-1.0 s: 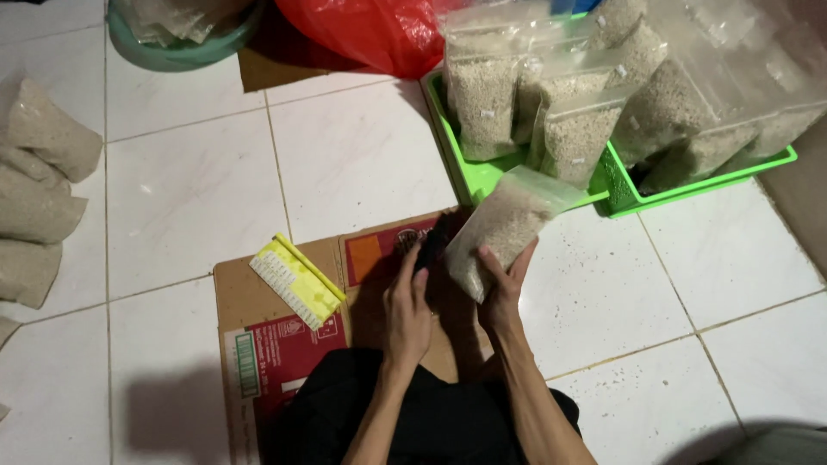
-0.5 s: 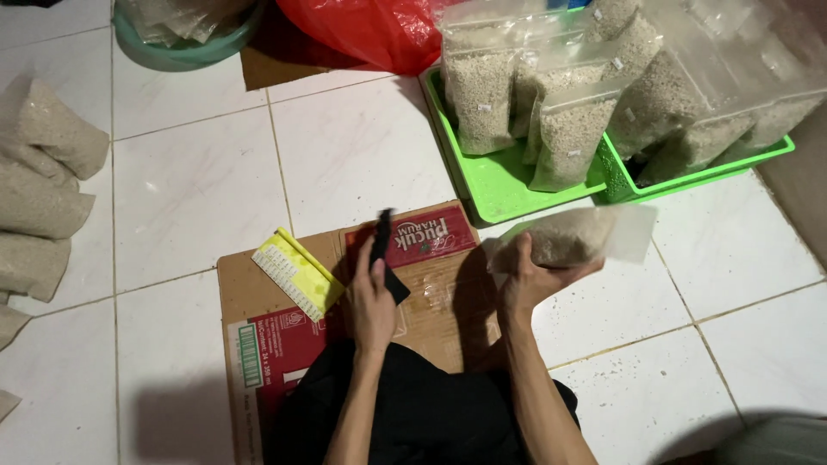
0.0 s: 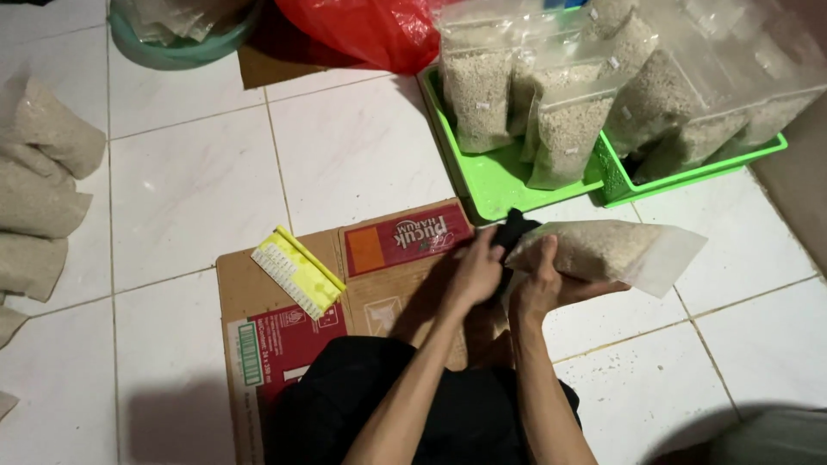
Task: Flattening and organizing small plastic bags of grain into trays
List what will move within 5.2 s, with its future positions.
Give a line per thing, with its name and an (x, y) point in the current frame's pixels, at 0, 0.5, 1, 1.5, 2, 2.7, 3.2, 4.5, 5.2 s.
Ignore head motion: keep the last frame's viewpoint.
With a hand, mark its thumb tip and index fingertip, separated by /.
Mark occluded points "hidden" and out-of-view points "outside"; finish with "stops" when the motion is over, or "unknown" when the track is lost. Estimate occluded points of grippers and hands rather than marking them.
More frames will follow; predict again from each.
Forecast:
small plastic bag of grain: (601, 252) (451, 246) (427, 257) (417, 255) stops
black cloth: (512, 243) (358, 262) (346, 255) (421, 259) (411, 230) (389, 235) (435, 250) (407, 274) (425, 239)
left hand: (500, 256)/(495, 225) (343, 256)/(319, 257) (325, 257)/(306, 254) (391, 248)/(386, 229) (376, 251)/(373, 238) (365, 244)/(368, 231) (378, 243)/(378, 232) (374, 250)/(386, 241) (369, 260)/(382, 246)
right hand: (554, 235)/(517, 250) (442, 230)/(462, 212) (434, 245)/(457, 224) (429, 265)/(432, 232) (392, 244)/(395, 212) (380, 271)/(371, 236) (440, 279)/(428, 242) (430, 325)/(400, 287) (500, 223)/(443, 202)

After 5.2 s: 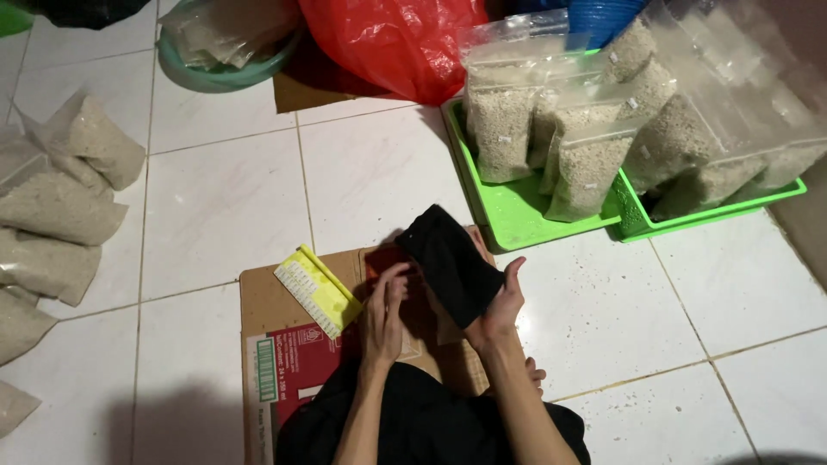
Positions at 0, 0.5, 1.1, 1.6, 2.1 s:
small plastic bag of grain: (446, 300) (455, 305) (454, 293) (470, 288) (472, 293)
black cloth: (452, 265) (476, 281) (485, 275) (447, 288) (439, 254)
left hand: (397, 282)/(408, 269) (412, 283)/(405, 255) (458, 299)/(448, 252) (444, 286)/(441, 266) (472, 267)/(469, 237)
right hand: (527, 253)/(471, 230) (567, 272)/(483, 229) (519, 286)/(498, 234) (504, 282)/(509, 254) (511, 278)/(513, 264)

